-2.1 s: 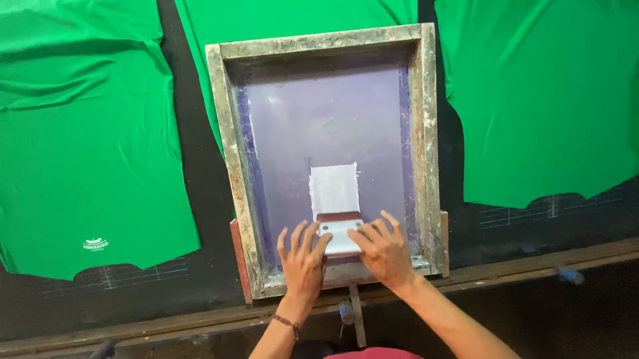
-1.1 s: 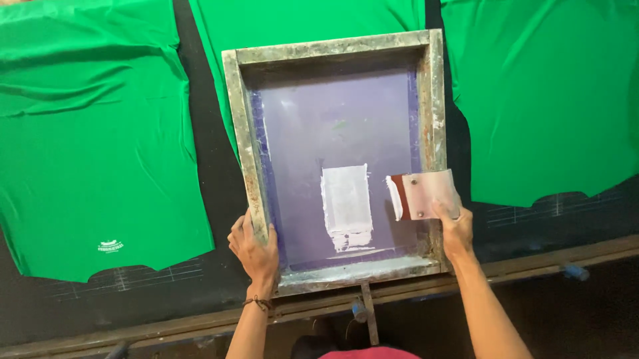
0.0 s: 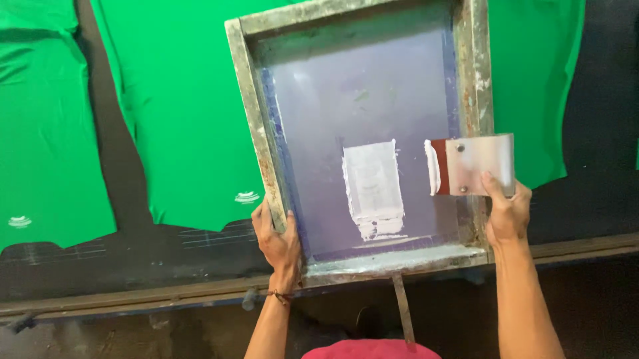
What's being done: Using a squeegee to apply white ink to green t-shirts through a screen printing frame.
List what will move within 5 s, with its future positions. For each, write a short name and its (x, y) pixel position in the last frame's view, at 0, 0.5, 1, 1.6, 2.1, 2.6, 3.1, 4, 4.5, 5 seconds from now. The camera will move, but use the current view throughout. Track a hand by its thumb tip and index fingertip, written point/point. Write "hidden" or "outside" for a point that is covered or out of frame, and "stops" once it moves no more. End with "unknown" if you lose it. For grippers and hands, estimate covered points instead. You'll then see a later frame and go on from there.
screen printing frame with purple mesh: (369, 135) (373, 140) (376, 140) (379, 142) (377, 144) (384, 143) stops
metal squeegee with red blade: (469, 166) (475, 174) (476, 174) (487, 170) (482, 179) (478, 187) (471, 188) (385, 194) (389, 185) (391, 224)
left hand: (288, 213)/(267, 195) (289, 212)/(267, 194) (289, 213)/(267, 195) (298, 211)/(277, 191) (301, 211)/(281, 192) (304, 212)/(282, 194) (302, 213)/(282, 193) (367, 209)/(371, 201) (371, 197)/(375, 188) (367, 236)/(377, 229)
right hand: (485, 173)/(484, 169) (488, 182)/(491, 172) (489, 183)/(492, 174) (502, 180)/(508, 169) (491, 183)/(496, 182) (485, 190)/(492, 189) (472, 184)/(480, 187) (400, 204)/(401, 197) (413, 187)/(408, 185) (415, 233)/(405, 226)

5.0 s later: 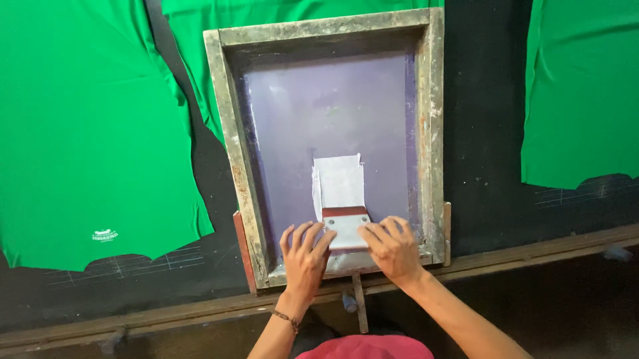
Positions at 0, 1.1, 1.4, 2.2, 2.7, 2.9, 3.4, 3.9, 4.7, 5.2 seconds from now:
metal squeegee with red blade: (346, 227) (346, 234) (380, 201) (416, 175) (427, 168) (428, 171) (426, 168) (428, 166) (423, 174) (420, 179)
left hand: (323, 240)/(333, 233) (326, 244)/(326, 229) (272, 218)/(252, 201) (254, 211)/(233, 194) (252, 211)/(230, 193) (252, 213)/(232, 194) (251, 214)/(232, 195) (249, 216)/(231, 195) (253, 211)/(232, 193) (257, 209)/(235, 193)
right hand: (370, 234)/(360, 228) (362, 241)/(361, 233) (389, 213)/(395, 202) (425, 174)/(428, 179) (442, 175)/(445, 168) (442, 177)/(445, 171) (441, 175)/(443, 167) (442, 174)/(444, 167) (435, 174)/(440, 173) (430, 179)/(433, 178)

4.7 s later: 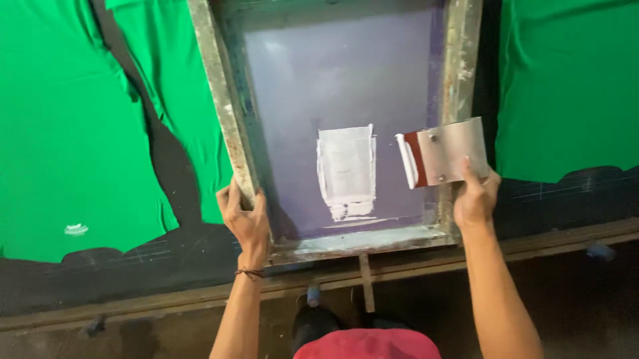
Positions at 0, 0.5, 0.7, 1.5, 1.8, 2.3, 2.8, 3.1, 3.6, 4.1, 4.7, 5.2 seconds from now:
metal squeegee with red blade: (442, 154) (438, 158) (438, 157) (438, 162) (440, 162) (351, 162) (354, 212) (394, 178) (432, 153) (438, 150) stops
left hand: (259, 193)/(236, 173) (263, 191)/(239, 173) (265, 191)/(241, 173) (266, 194)/(244, 175) (265, 194)/(244, 178) (339, 176)/(341, 167) (338, 230)/(341, 221) (285, 197)/(256, 182) (264, 198)/(243, 180) (263, 198)/(238, 180) (259, 203)/(236, 185) (256, 200)/(235, 183)
right hand: (455, 153)/(461, 152) (450, 159)/(453, 158) (450, 157)/(452, 159) (447, 158)/(451, 161) (449, 160)/(454, 164) (362, 174)/(369, 165) (369, 225)/(366, 216) (398, 192)/(408, 188) (439, 155)/(441, 158) (450, 152)/(453, 154) (458, 156)/(457, 156) (454, 158)/(452, 151)

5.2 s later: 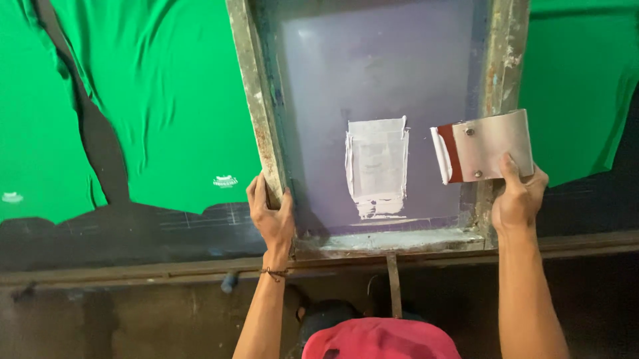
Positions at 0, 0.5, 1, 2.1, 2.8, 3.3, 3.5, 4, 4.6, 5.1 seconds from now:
metal squeegee with red blade: (482, 148) (483, 147) (488, 144) (486, 155) (484, 156) (489, 155) (488, 156) (386, 164) (378, 162) (383, 174)
left hand: (284, 190)/(264, 171) (285, 191)/(264, 174) (286, 188)/(264, 171) (288, 190)/(268, 172) (290, 190)/(269, 172) (292, 189)/(271, 171) (292, 189)/(270, 170) (365, 181)/(359, 162) (358, 173)/(360, 170) (362, 186)/(365, 178)
right hand: (502, 155)/(499, 148) (504, 157)/(504, 149) (512, 153)/(509, 146) (500, 157)/(503, 161) (495, 154)/(495, 164) (497, 158)/(500, 163) (501, 159)/(501, 163) (399, 180)/(402, 165) (401, 173)/(400, 164) (410, 183)/(411, 175)

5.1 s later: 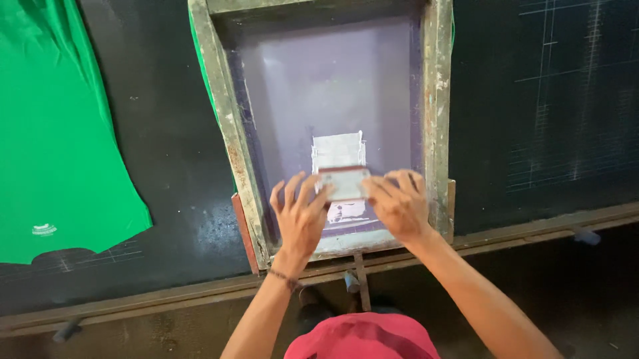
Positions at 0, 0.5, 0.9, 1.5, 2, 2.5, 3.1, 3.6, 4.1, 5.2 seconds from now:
metal squeegee with red blade: (343, 184) (344, 212) (339, 183) (338, 168) (341, 212) (387, 179) (417, 158) (424, 153) stops
left hand: (324, 197)/(327, 190) (327, 227)/(329, 216) (322, 203)/(322, 193) (315, 181)/(325, 172) (319, 233)/(328, 219) (266, 201)/(239, 183) (252, 200)/(233, 184) (248, 197)/(228, 181) (248, 198)/(222, 184) (249, 204)/(226, 191)
right hand: (368, 191)/(368, 184) (365, 218)/(364, 211) (361, 198)/(360, 188) (361, 170)/(358, 169) (365, 222)/(359, 214) (405, 190)/(406, 186) (431, 166)/(428, 155) (442, 157)/(440, 159) (447, 159)/(440, 152) (447, 160)/(441, 154)

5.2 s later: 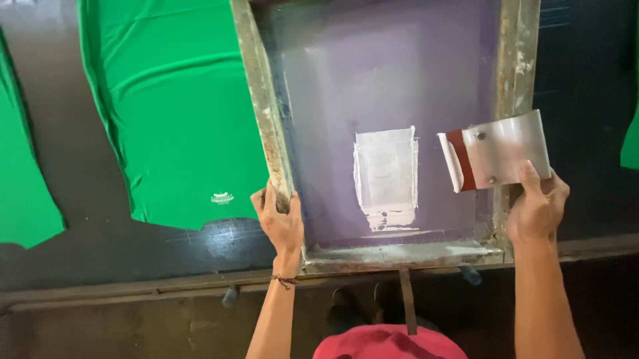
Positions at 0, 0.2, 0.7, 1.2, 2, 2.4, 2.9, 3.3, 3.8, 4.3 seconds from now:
screen printing frame with purple mesh: (389, 120) (389, 121) (388, 122) (384, 121) (388, 117) (386, 118) (379, 116) (379, 112) (384, 119) (384, 115)
metal squeegee with red blade: (494, 153) (497, 153) (501, 153) (499, 154) (507, 149) (505, 155) (497, 158) (495, 156) (494, 164) (497, 157)
left hand: (292, 193)/(272, 178) (293, 194)/(273, 177) (295, 193)/(277, 175) (294, 192)/(277, 175) (296, 189)/(276, 171) (295, 187)/(277, 170) (294, 187)/(278, 168) stops
right hand: (526, 162)/(518, 155) (529, 166)/(527, 159) (529, 157)/(530, 154) (527, 162)/(526, 157) (537, 157)/(534, 149) (534, 161)/(533, 151) (524, 161)/(519, 153) (521, 158)/(515, 156) (521, 157)/(511, 167) (525, 154)/(516, 165)

